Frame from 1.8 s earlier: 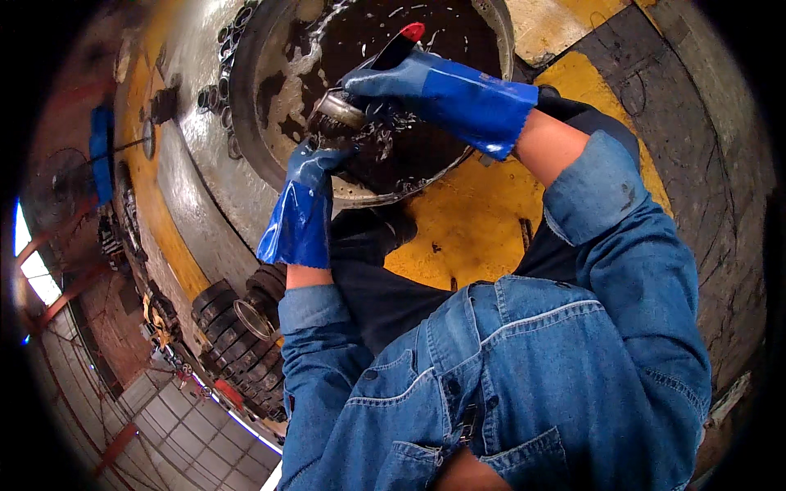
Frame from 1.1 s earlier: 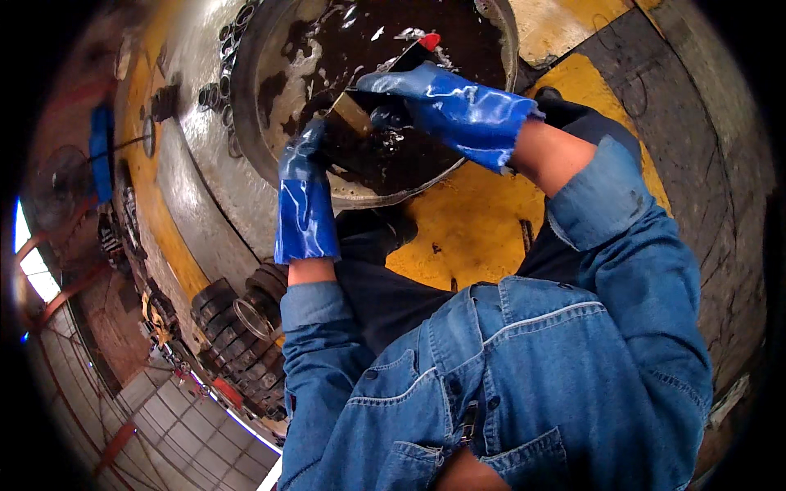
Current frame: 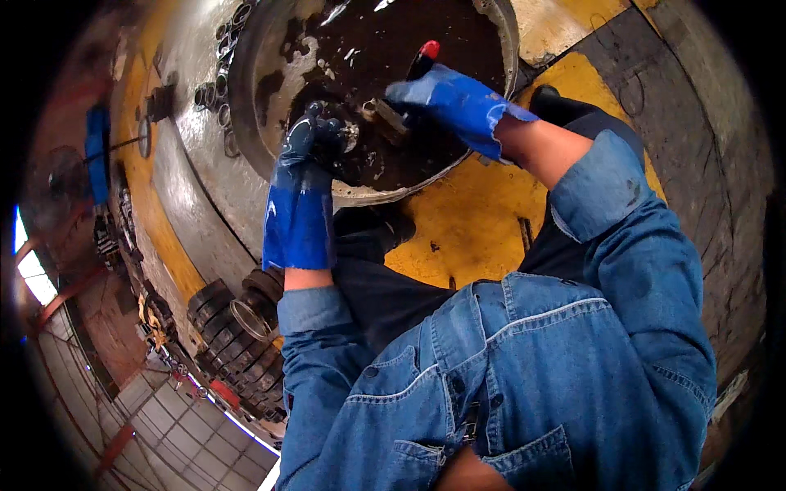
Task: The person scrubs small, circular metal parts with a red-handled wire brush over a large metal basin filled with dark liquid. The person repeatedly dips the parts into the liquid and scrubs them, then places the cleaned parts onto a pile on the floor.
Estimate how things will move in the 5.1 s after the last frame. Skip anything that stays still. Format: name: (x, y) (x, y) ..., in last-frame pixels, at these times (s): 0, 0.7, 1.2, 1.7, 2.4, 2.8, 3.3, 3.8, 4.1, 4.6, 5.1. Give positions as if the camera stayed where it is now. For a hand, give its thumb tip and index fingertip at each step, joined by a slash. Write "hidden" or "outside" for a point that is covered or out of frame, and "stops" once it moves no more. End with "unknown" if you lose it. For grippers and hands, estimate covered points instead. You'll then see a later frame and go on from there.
red-tipped cleaning brush: (403, 88) (462, 92) (473, 72) (468, 73) (472, 64) stops
circular flanged metal part: (325, 129) (330, 106) (343, 103) (344, 104) (346, 101) (346, 98) (345, 100) (347, 95) stops
left hand: (312, 118)/(314, 109) (373, 121)/(341, 106) (385, 111)/(355, 108) (379, 115)/(359, 116) (382, 108)/(360, 105) (382, 108)/(361, 102) (382, 112)/(360, 103) (381, 110)/(362, 102) (383, 110)/(364, 101) stops
right hand: (391, 89)/(397, 104) (443, 94)/(444, 80) (454, 81)/(455, 72) (447, 81)/(446, 72) (450, 76)/(453, 67) stops

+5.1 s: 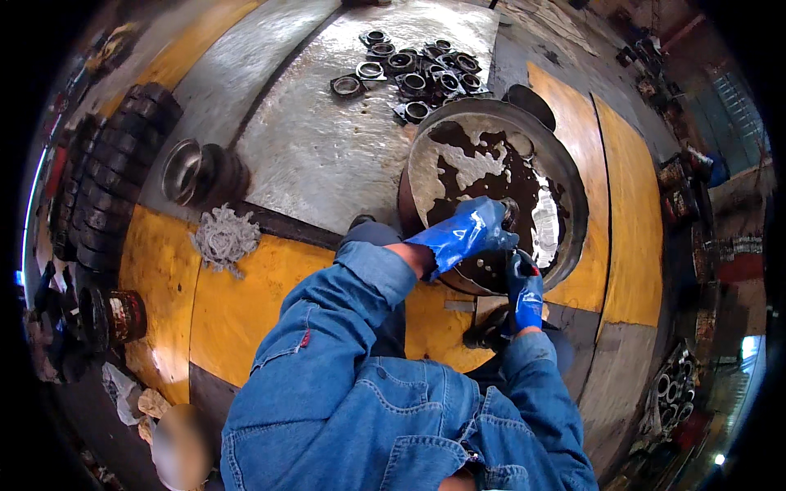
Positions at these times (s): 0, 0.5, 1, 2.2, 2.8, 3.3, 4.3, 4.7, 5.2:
red-tipped cleaning brush: (529, 264) (527, 266) (519, 265) (516, 263) (530, 240) (525, 244) (515, 245) stops
circular flanged metal part: (505, 214) (503, 214) (512, 163) hidden hidden hidden hidden hidden hidden
left hand: (513, 242)/(498, 224) (512, 243)/(493, 226) (520, 171)/(523, 171) (488, 213)/(478, 214) (466, 214)/(452, 203) (447, 159)/(433, 151) (456, 167)/(451, 159) (456, 161)/(449, 155) (442, 134)/(434, 121)
right hand: (515, 256)/(515, 252) (515, 257)/(517, 253) (511, 258)/(515, 253) (509, 254)/(511, 249) (525, 235)/(526, 240) (524, 242)/(523, 243) (513, 243)/(514, 243) stops

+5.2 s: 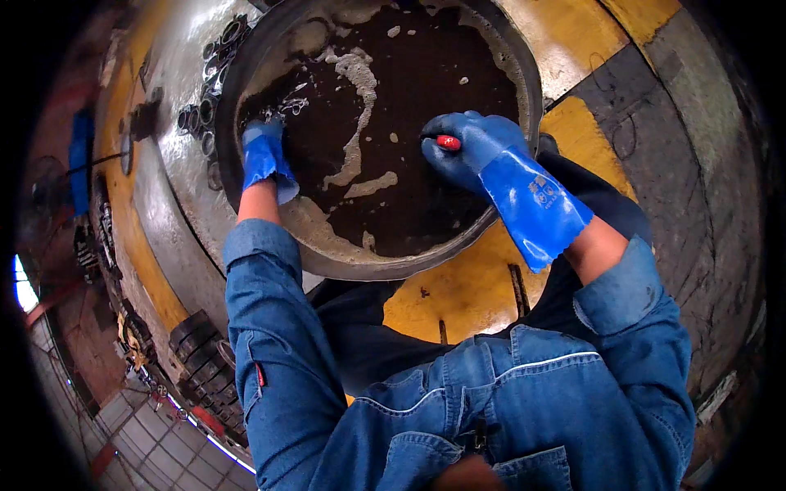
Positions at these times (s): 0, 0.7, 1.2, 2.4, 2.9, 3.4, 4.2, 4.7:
red-tipped cleaning brush: (443, 142) (439, 165) (437, 164) (428, 155) (414, 151) (420, 134) (423, 155) (422, 133)
circular flanged metal part: hidden hidden hidden (285, 117) (283, 122) (310, 109) (366, 183) (373, 180)
left hand: (281, 117)/(267, 115) (277, 111)/(279, 118) (270, 122)/(274, 126) (278, 129)/(287, 132) (279, 134)/(254, 137) (313, 88)/(290, 89) (330, 167)/(327, 161) (330, 170)/(336, 162)
right hand: (432, 146)/(433, 135) (427, 171)/(423, 149) (426, 171)/(423, 151) (423, 161)/(423, 145) (415, 156)/(417, 146) (423, 141)/(429, 134) (415, 161)/(399, 174) (403, 144)/(413, 134)

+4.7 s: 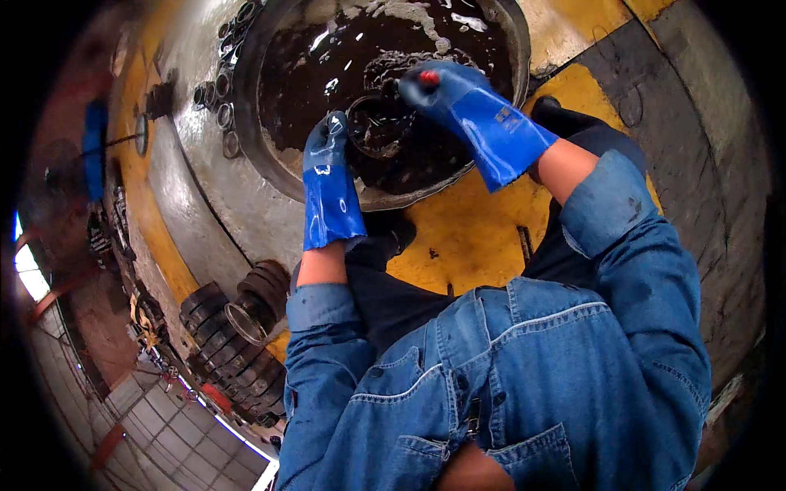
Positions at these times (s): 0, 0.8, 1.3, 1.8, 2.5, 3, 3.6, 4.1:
red-tipped cleaning brush: (420, 83) (423, 76) (392, 127) (419, 94) (411, 131) (413, 98) (409, 144) (411, 99)
circular flanged metal part: (376, 128) (383, 131) (375, 135) (382, 129) (389, 130) (395, 127) (391, 135) (396, 127)
left hand: (334, 116)/(341, 114) (334, 117)/(351, 115) (327, 116)/(350, 116) (342, 114)/(351, 112) (367, 103)/(362, 105) stops
right hand: (402, 92)/(413, 86) (406, 73)/(418, 84) (370, 143)/(362, 142) (402, 104)/(406, 116) (399, 135)/(391, 121) (397, 99)/(391, 107) (391, 140)/(388, 125) (392, 119)/(394, 117)

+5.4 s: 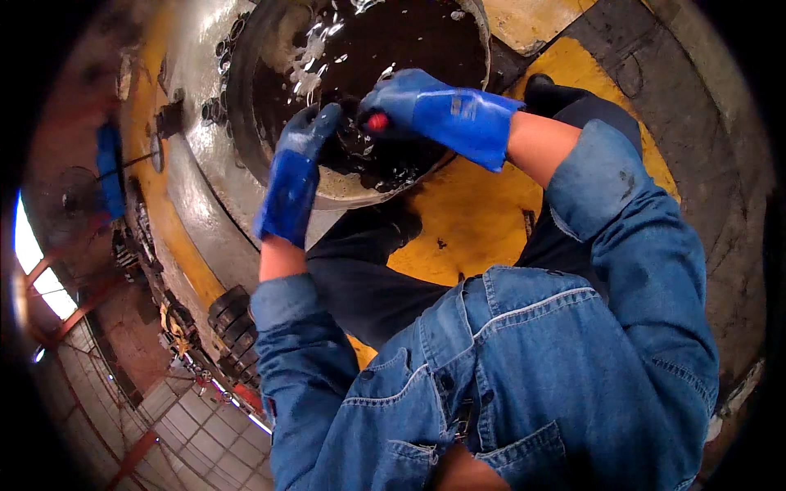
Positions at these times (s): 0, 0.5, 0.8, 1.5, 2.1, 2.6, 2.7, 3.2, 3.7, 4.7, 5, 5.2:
red-tipped cleaning brush: (372, 119) (385, 114) (378, 137) (366, 105) (386, 101) (381, 145) (378, 107) (393, 153) (381, 118) (378, 138) (361, 110) (373, 160)
circular flanged metal part: (354, 135) (373, 149) (362, 141) (363, 151) (368, 145) (365, 141) (368, 142) (371, 136) (362, 145) (364, 152) stops
left hand: (333, 107)/(336, 104) (353, 107)/(366, 104) (338, 122)/(336, 113) (340, 145)/(335, 134) (344, 144)/(334, 136) (356, 135)/(336, 125) (355, 137)/(335, 126) (366, 144)/(340, 128) (333, 120)/(349, 114) (335, 142)/(336, 135) stops
right hand: (372, 130)/(372, 120) (382, 141)/(382, 144) (385, 149)/(383, 140) (353, 106)/(353, 126) (376, 124)/(388, 122) (388, 142)/(377, 133) (372, 134)/(371, 127) (386, 158)/(383, 147) (370, 147)/(370, 150) (379, 135)/(378, 124) (343, 121)/(344, 117) (362, 173)/(356, 172)

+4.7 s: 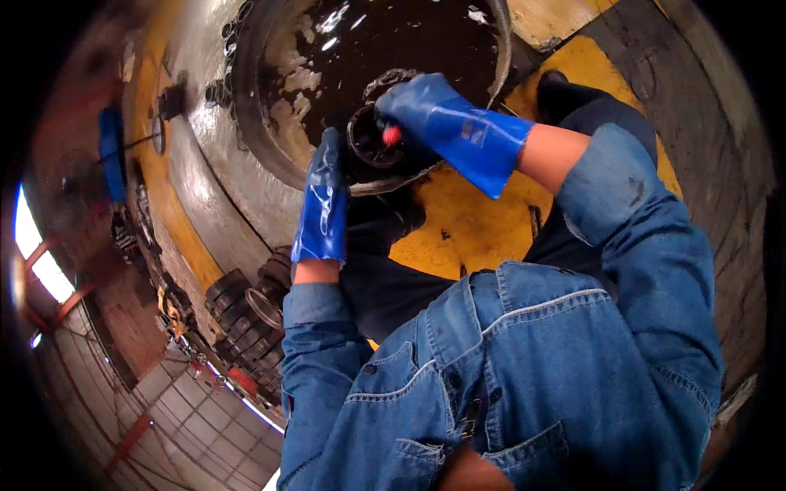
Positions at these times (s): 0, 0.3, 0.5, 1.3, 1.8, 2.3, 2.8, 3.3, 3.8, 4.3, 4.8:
red-tipped cleaning brush: (389, 124) (373, 93) (383, 146) (398, 136) (386, 89) (398, 95) (381, 97) (389, 52) (408, 41) (397, 75) (406, 67)
circular flanged metal part: (373, 137) (374, 141) (371, 141) (382, 136) (384, 131) (377, 133) (350, 132) (369, 131) (387, 131) (380, 141) (375, 135)
left hand: (344, 125)/(344, 118) (341, 119)/(339, 115) (341, 121)/(338, 119) (351, 119)/(344, 119) (349, 117)/(341, 119) (346, 119)/(352, 123) (315, 131)/(334, 122) (322, 124)/(333, 120) (381, 144)/(391, 99) (362, 129)/(383, 102) (330, 114)/(360, 111)
right hand: (390, 121)/(390, 110) (354, 104)/(354, 101) (372, 159)/(365, 158) (391, 132)/(386, 123) (375, 114)/(387, 110) (383, 118)/(393, 126) (361, 113)/(365, 113) (377, 52)/(370, 62) (384, 54)/(398, 62) (390, 98)/(401, 93) (394, 79)/(410, 79)

